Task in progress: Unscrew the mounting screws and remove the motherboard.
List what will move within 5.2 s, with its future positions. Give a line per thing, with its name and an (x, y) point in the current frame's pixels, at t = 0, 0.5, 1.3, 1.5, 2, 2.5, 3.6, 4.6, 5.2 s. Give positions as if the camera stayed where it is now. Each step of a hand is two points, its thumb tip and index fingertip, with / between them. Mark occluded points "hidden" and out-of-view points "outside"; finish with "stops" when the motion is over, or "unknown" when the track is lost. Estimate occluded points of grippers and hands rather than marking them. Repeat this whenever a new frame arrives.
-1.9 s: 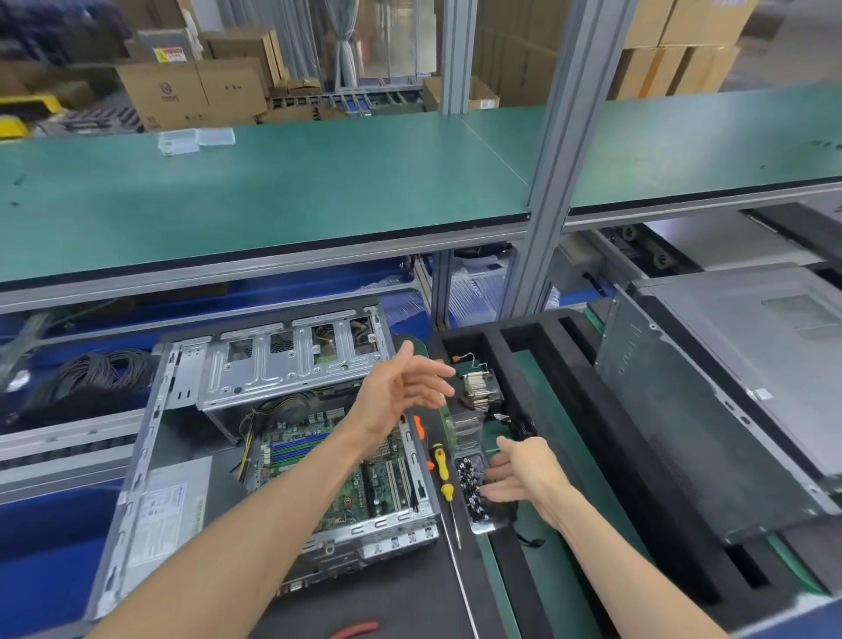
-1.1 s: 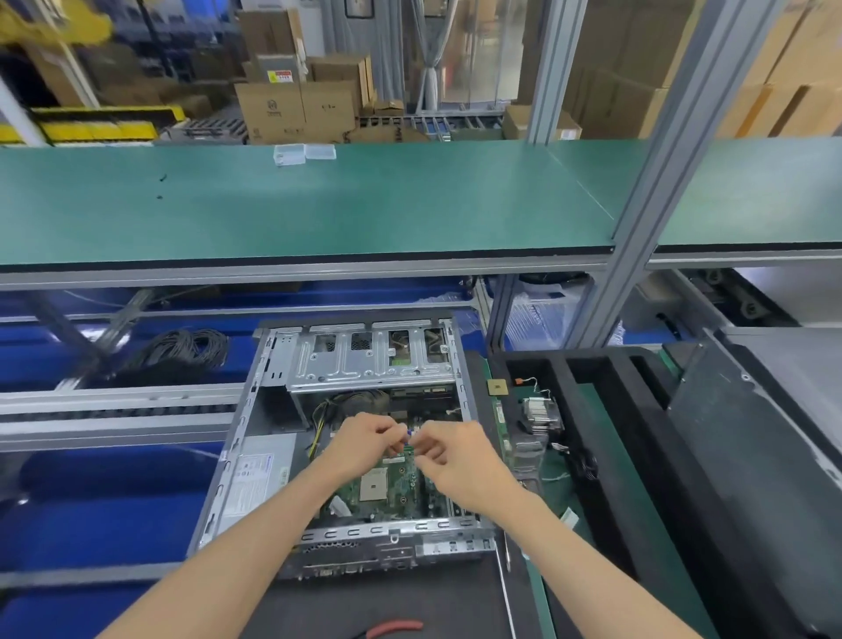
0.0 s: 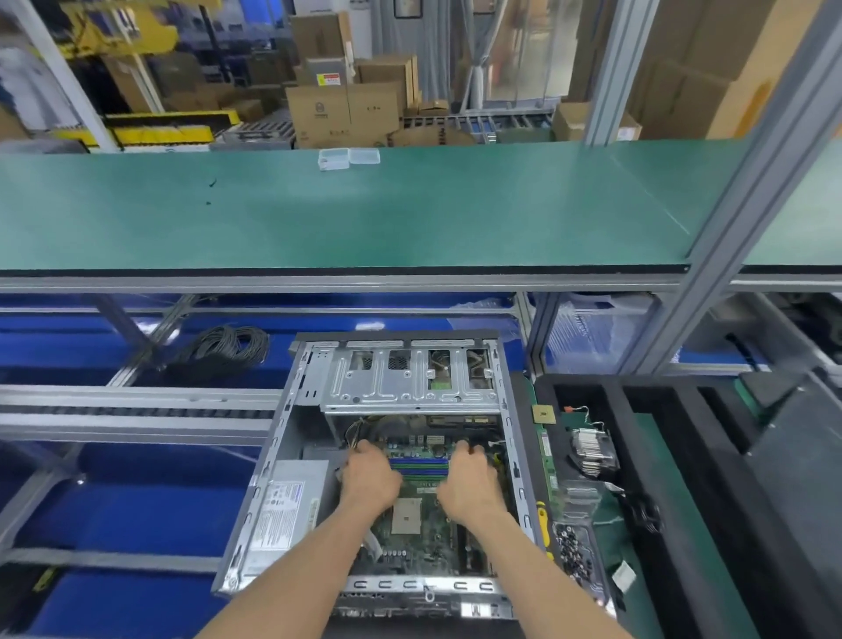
green motherboard: (420, 507) (417, 505) (414, 500) (413, 498) (415, 497) (415, 492) (421, 484) (415, 480) (415, 479)
left hand: (388, 474)/(367, 452) (376, 459)/(364, 460) (368, 456)/(354, 449) (367, 451)/(364, 449) (377, 438)/(357, 444) (371, 432)/(356, 436) (395, 445)/(350, 425) (372, 518)/(379, 514) (376, 523)/(381, 525)
right hand: (447, 481)/(462, 446) (455, 477)/(454, 446) (451, 466)/(450, 447) (451, 465)/(449, 449) (449, 461)/(450, 448) (449, 462)/(450, 438) (433, 546)/(434, 533) (432, 547)/(426, 535) (432, 534)/(423, 531)

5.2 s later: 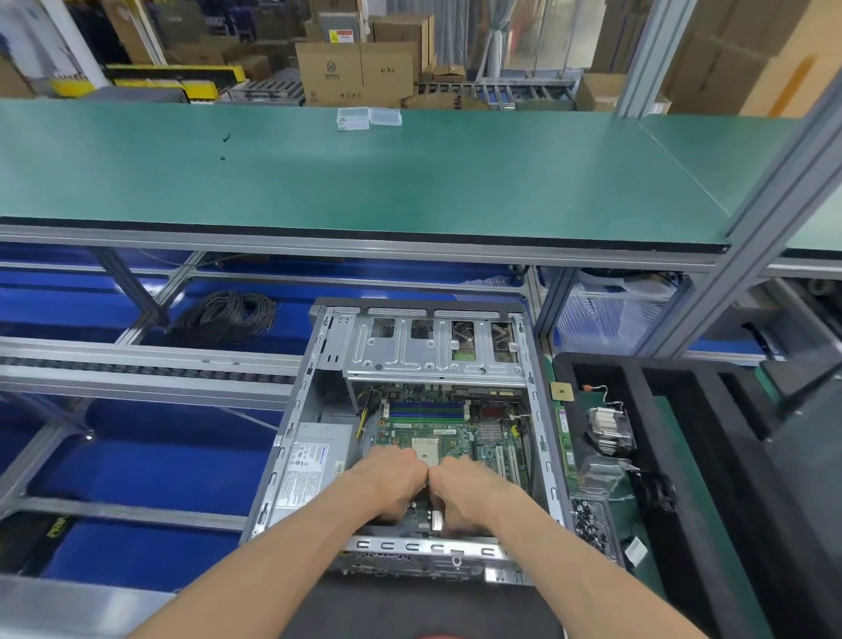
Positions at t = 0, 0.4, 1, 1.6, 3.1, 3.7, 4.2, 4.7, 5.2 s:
green motherboard: (435, 448) (437, 449) (436, 448) (436, 449) (439, 450) (434, 439) (428, 438) (423, 429) (426, 424)
left hand: (396, 488)/(402, 490) (393, 489)/(399, 492) (393, 488)/(402, 491) (392, 488)/(400, 488) (388, 499)/(406, 435) (395, 514)/(406, 445) (392, 485)/(399, 430) (389, 460)/(412, 413) (376, 436)/(413, 403)
right hand: (453, 501)/(443, 499) (453, 500)/(446, 501) (451, 495)/(446, 498) (451, 502)/(444, 495) (465, 509)/(450, 486) (458, 501)/(456, 490) (460, 484)/(442, 467) (445, 449)/(432, 425) (440, 440)/(430, 413)

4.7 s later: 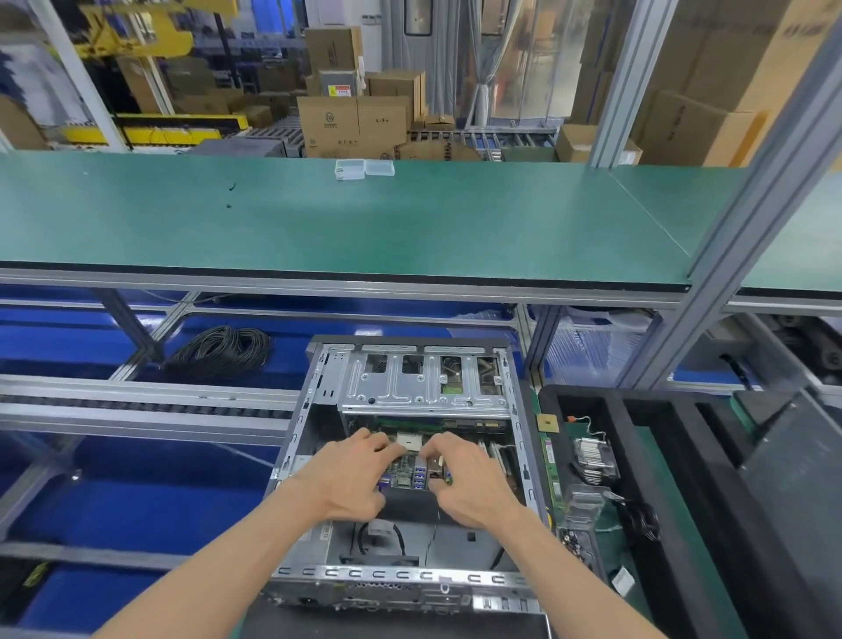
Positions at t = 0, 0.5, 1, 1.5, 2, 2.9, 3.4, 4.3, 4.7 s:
green motherboard: (413, 460) (416, 455) (413, 457) (400, 454) (399, 455) (417, 453) (420, 456) (430, 415) (565, 362)
left hand: (381, 491)/(403, 445) (369, 467)/(404, 435) (357, 460)/(391, 429) (358, 462)/(389, 429) (355, 462)/(387, 430) (355, 458)/(387, 426) (346, 452)/(391, 428) (368, 369)/(365, 371) (468, 318)/(481, 304)
right hand: (434, 479)/(422, 456) (428, 470)/(420, 444) (415, 502)/(427, 449) (412, 475)/(411, 454) (410, 468)/(425, 466) (462, 484)/(444, 441) (468, 480)/(450, 451) (475, 390)/(482, 381) (595, 359)/(614, 357)

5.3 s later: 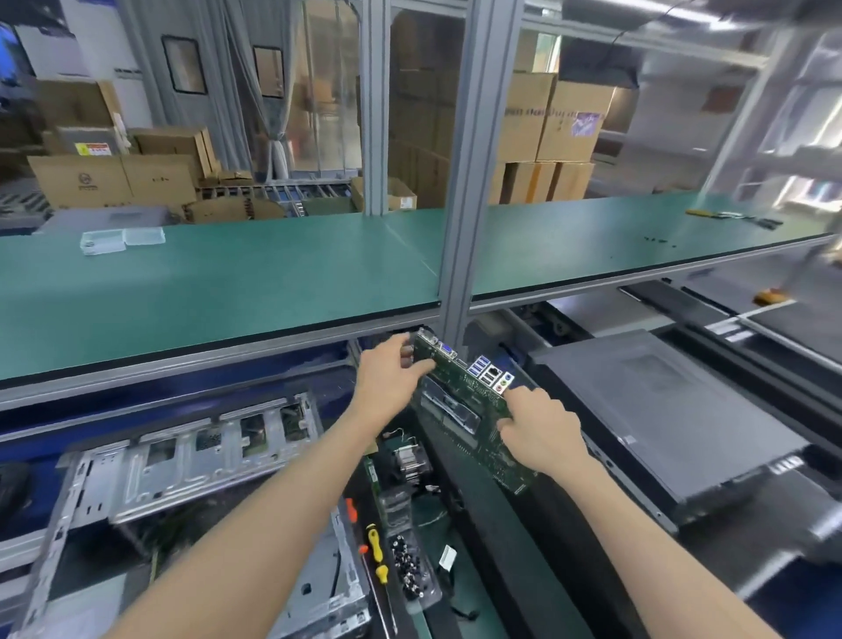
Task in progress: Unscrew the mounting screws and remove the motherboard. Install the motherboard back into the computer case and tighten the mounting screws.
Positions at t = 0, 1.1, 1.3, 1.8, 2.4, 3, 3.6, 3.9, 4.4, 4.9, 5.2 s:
green motherboard: (467, 412) (502, 456) (498, 459) (479, 494) (460, 470) (486, 495) stops
pair of screwdrivers, orange and yellow: (368, 547) (368, 547) (368, 547) (368, 547) (368, 547) (368, 547) (368, 547) (368, 547) (368, 547) (368, 547) (380, 566)
left hand: (435, 359)/(413, 332) (492, 436)/(490, 411) (486, 433)/(486, 412) (447, 449)/(435, 445) (445, 444)/(444, 439) (318, 428)/(326, 413) (248, 542)/(256, 533) (259, 571)/(265, 574) outside/(268, 614) outside outside
right hand: (504, 413)/(518, 417) (517, 477)/(524, 470) (517, 482)/(521, 470) (468, 515)/(479, 493) (462, 466)/(484, 442) (332, 455)/(341, 432) (293, 544)/(292, 499) (300, 571)/(299, 544) (392, 618)/(384, 583) (394, 631)/(398, 614) (390, 625)/(393, 609)

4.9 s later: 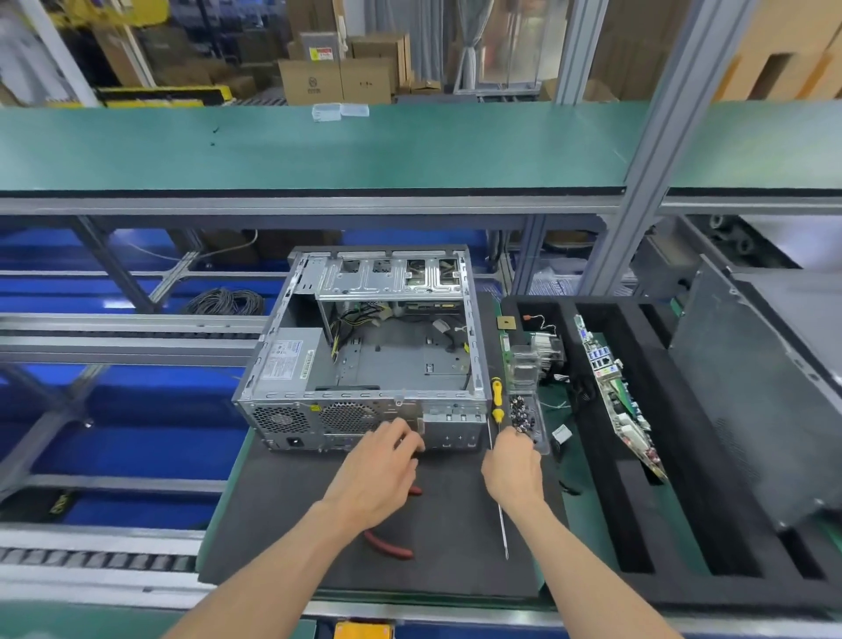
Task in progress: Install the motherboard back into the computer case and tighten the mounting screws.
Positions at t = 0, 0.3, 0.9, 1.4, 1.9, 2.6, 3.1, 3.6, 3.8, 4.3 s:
pair of screwdrivers, orange and yellow: (496, 404) (494, 401) (507, 355) (442, 295) (388, 296) (359, 432) (340, 454) (267, 534) (255, 568) (243, 591)
red-handled pliers: (384, 538) (384, 538) (384, 538) (384, 538) (384, 538) (384, 538) (365, 489) (333, 498) (329, 526) (324, 549)
left hand: (414, 457)/(417, 447) (406, 460)/(412, 445) (451, 429)/(445, 443) (499, 312)/(499, 337) (443, 317)/(414, 351) (379, 451)/(346, 454) (379, 454)/(344, 456) (340, 477)/(303, 483) (333, 503)/(298, 505) (327, 520)/(291, 527)
right hand: (498, 451)/(505, 443) (496, 448)/(501, 440) (528, 436)/(518, 437) (468, 390)/(462, 382) (429, 424)/(435, 446) (412, 489)/(402, 467) (410, 438)/(394, 432) (351, 580)/(377, 567) (355, 632)/(362, 621) outside

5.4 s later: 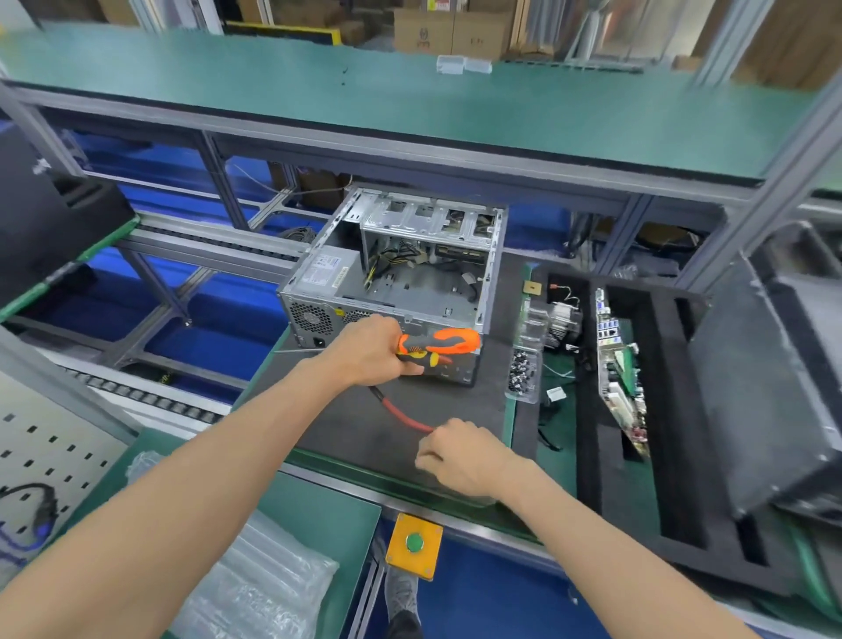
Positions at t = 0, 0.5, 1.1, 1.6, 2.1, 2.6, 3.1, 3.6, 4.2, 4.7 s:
pair of screwdrivers, orange and yellow: (420, 347) (431, 262) (540, 201) (670, 271) (584, 363) (467, 335) (394, 314) (374, 298) (343, 278) (374, 276)
red-handled pliers: (395, 404) (420, 300) (604, 203) (811, 295) (647, 400) (488, 366) (359, 328) (330, 319) (315, 298) (352, 287)
left hand: (421, 367)/(390, 366) (435, 284)/(396, 288) (544, 223)/(504, 220) (658, 279)/(625, 276) (577, 399)/(550, 359) (475, 351)/(448, 339) (400, 331)/(379, 323) (377, 313)/(362, 269) (354, 307)/(320, 293) (382, 307)/(349, 294)
right hand: (417, 454)/(421, 462) (427, 339)/(428, 347) (528, 289)/(512, 291) (637, 346)/(619, 338) (611, 432)/(630, 360) (506, 401)/(536, 327) (431, 382)/(461, 311) (427, 381)/(455, 308) (430, 381)/(457, 306) (470, 376)/(491, 301)

